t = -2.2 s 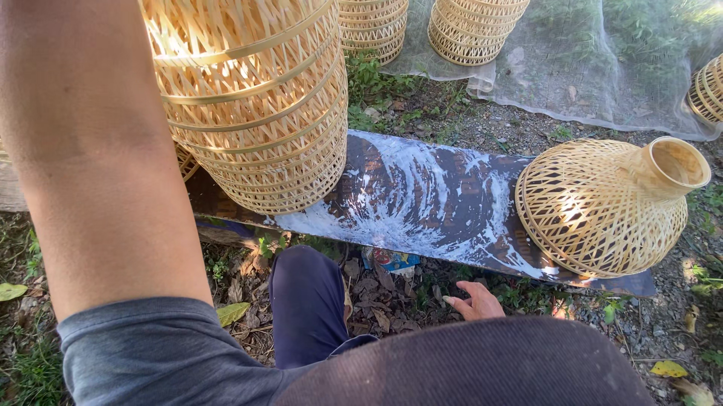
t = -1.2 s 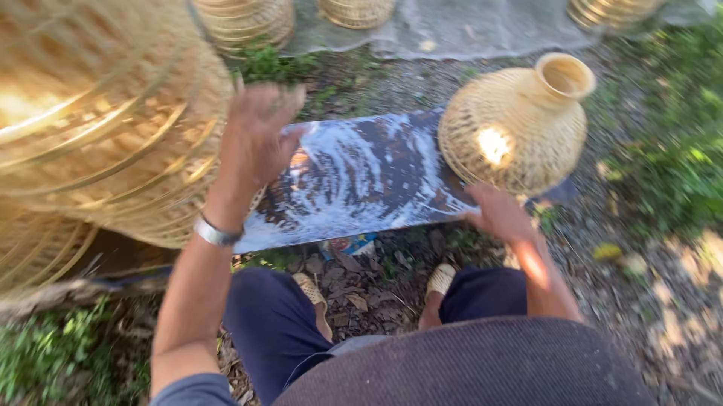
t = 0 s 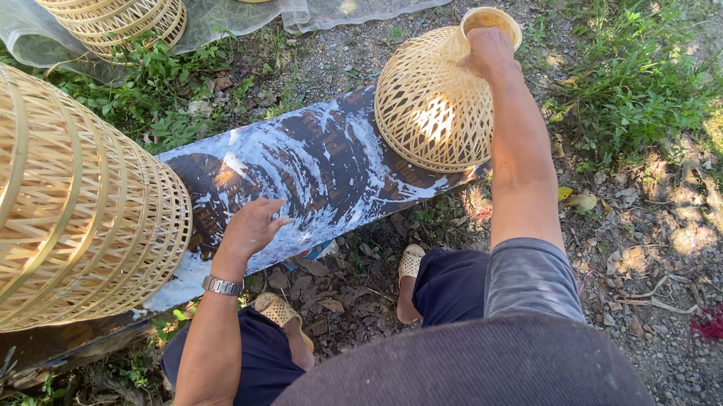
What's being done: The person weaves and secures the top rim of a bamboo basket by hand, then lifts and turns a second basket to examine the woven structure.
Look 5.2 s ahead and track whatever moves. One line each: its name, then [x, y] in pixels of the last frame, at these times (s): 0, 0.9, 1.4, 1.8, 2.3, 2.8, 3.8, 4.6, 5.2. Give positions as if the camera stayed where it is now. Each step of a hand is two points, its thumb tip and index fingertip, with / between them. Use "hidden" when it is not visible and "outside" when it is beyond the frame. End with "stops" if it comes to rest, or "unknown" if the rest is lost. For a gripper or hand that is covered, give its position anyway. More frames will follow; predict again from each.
funnel-shaped woven bamboo basket: [444, 96] [441, 108] [441, 107] [442, 100] [429, 86] [306, 168] [289, 168] stops
left hand: [289, 221]/[282, 202] [289, 228]/[284, 206] [292, 228]/[286, 209] [291, 228]/[286, 207] [284, 219]/[279, 203] [253, 189]/[221, 156] [292, 142]/[278, 131] [291, 149]/[288, 145] [291, 151]/[288, 146]
right hand: [458, 65]/[474, 50] [452, 72]/[476, 66] [455, 69]/[470, 56] [469, 61]/[481, 46] [441, 44]/[445, 22] [314, 133]/[322, 125] [361, 226]/[365, 214] [334, 216]/[335, 193] [330, 216]/[333, 194]

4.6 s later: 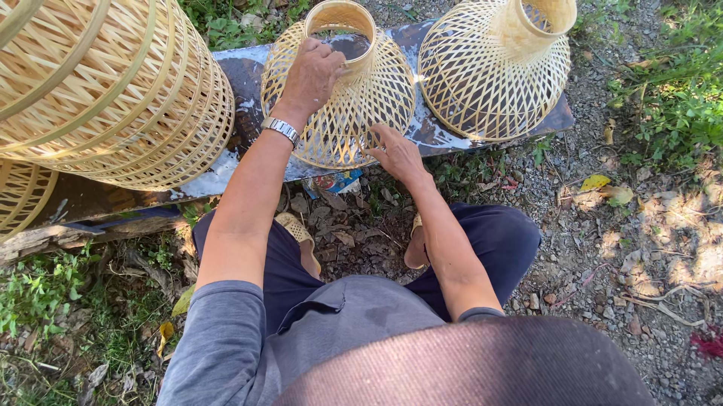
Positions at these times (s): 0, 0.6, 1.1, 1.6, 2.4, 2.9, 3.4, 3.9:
left hand: [340, 73]/[338, 66] [340, 74]/[338, 68] [356, 74]/[353, 66] [342, 75]/[343, 69] [342, 74]/[344, 64] [341, 74]/[344, 69] [338, 66]/[339, 67] [327, 67]/[330, 71]
right hand: [369, 153]/[374, 130] [365, 152]/[371, 131] [364, 155]/[372, 131] [374, 168]/[379, 152] [355, 156]/[359, 133] [357, 158]/[363, 136] [364, 160]/[370, 140] [349, 155]/[352, 135]

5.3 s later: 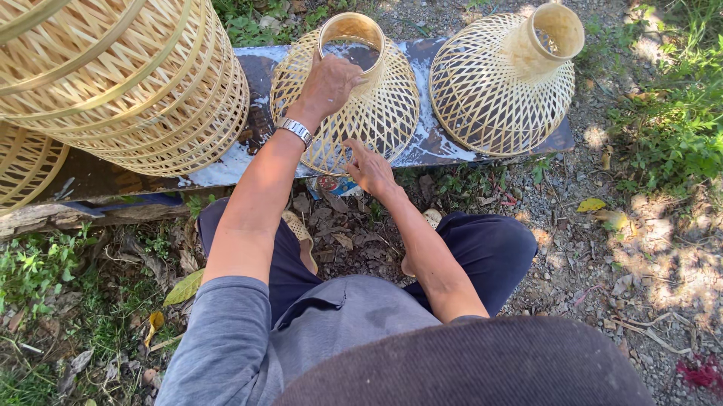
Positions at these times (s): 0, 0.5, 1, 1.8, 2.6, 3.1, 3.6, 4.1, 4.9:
funnel-shaped woven bamboo basket: [346, 98] [343, 100] [337, 97] [337, 98] [334, 98] [333, 101] stops
left hand: [358, 79]/[359, 76] [356, 82]/[354, 80] [354, 78]/[353, 76] [355, 77]/[354, 73] [344, 83]/[348, 67] [345, 85]/[348, 74] [289, 40]/[291, 4] [197, 44]/[227, 12] [335, 52]/[316, 19]
right hand: [347, 167]/[347, 143] [343, 179]/[344, 159] [365, 161]/[367, 142] [358, 157]/[361, 142] [361, 163]/[364, 152] [358, 153]/[358, 151] [374, 162]/[380, 158] [378, 172]/[382, 162] [400, 182]/[405, 164]

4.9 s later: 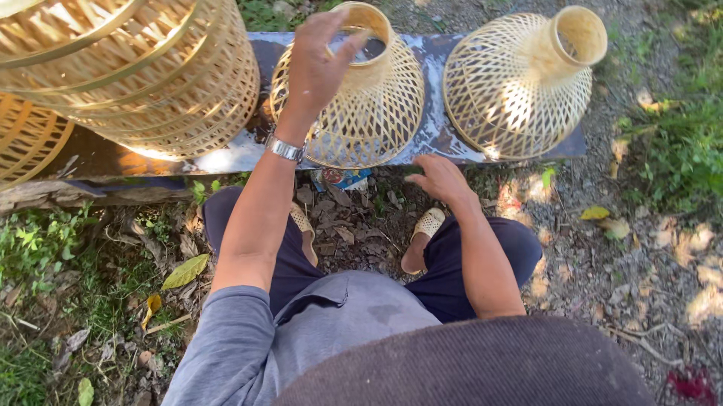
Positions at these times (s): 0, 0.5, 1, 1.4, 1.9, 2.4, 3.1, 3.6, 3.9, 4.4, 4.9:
funnel-shaped woven bamboo basket: [350, 91] [356, 95] [361, 95] [360, 95] [360, 97] [364, 97] [363, 96] [361, 97] [356, 99] stops
left hand: [358, 44]/[342, 11] [367, 72]/[363, 74] [374, 81]/[366, 72] [371, 81]/[366, 72] [364, 75]/[374, 76] [378, 83]/[378, 77] [373, 82]/[373, 80] [371, 80]/[367, 82] [370, 89]/[368, 63] [370, 85]/[361, 85] [363, 86]/[369, 78]
right hand: [409, 179]/[416, 162] [400, 174]/[405, 158] [366, 161]/[371, 140] [366, 157]/[371, 142] [366, 166]/[366, 149] [387, 161]/[389, 142] [375, 165]/[377, 144] [374, 168]/[370, 148] [387, 159]/[387, 143] [383, 160]/[386, 141] [380, 164]/[384, 143]

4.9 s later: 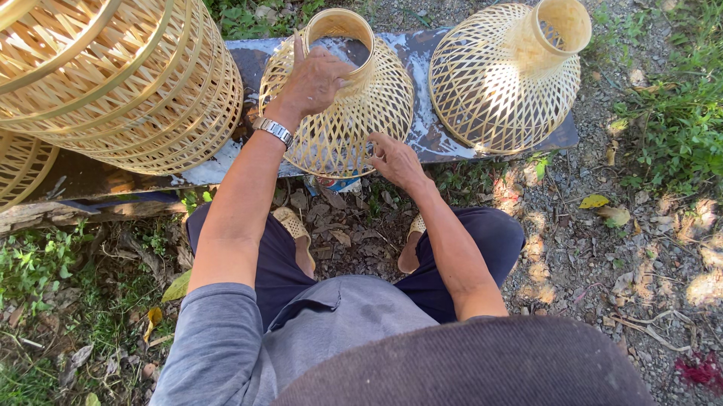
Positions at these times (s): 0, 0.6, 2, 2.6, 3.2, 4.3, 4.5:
left hand: [345, 83]/[351, 74] [354, 80]/[348, 79] [333, 78]/[340, 74] [344, 77]/[339, 75] [329, 76]/[331, 74] [340, 77]/[337, 73] [332, 80]/[334, 73]
right hand: [370, 162]/[371, 139] [368, 158]/[373, 139] [373, 153]/[375, 142] [362, 159]/[361, 139] [375, 155]/[380, 143] [358, 158]/[357, 136] [358, 172]/[356, 153]

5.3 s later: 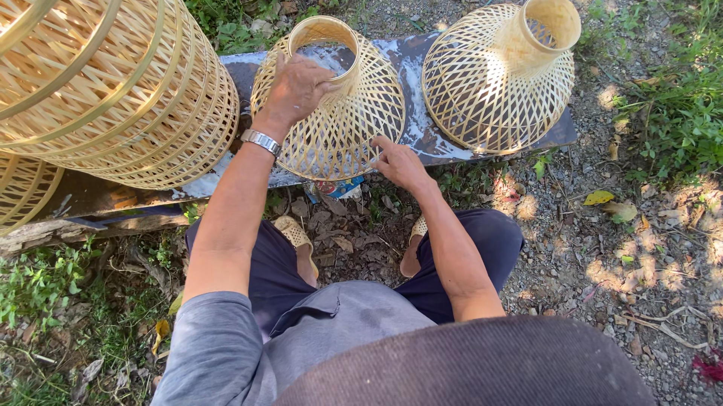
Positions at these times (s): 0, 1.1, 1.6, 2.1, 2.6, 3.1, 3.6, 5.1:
funnel-shaped woven bamboo basket: [328, 101] [352, 96] [363, 66] [363, 49] [370, 37] [377, 30] [394, 81] [374, 104]
left hand: [330, 91]/[330, 77] [311, 82]/[311, 74] [296, 119]/[303, 109] [312, 170]/[325, 152] [339, 163]/[358, 144] [337, 169]/[335, 132] [307, 117]/[312, 106] [316, 46]/[313, 40]
right hand: [375, 165]/[375, 146] [419, 150]/[430, 132] [440, 121]/[458, 103] [470, 112]/[455, 107] [460, 112]/[437, 118] [472, 113]/[455, 102] [526, 125]/[450, 96] [425, 148]/[429, 128]

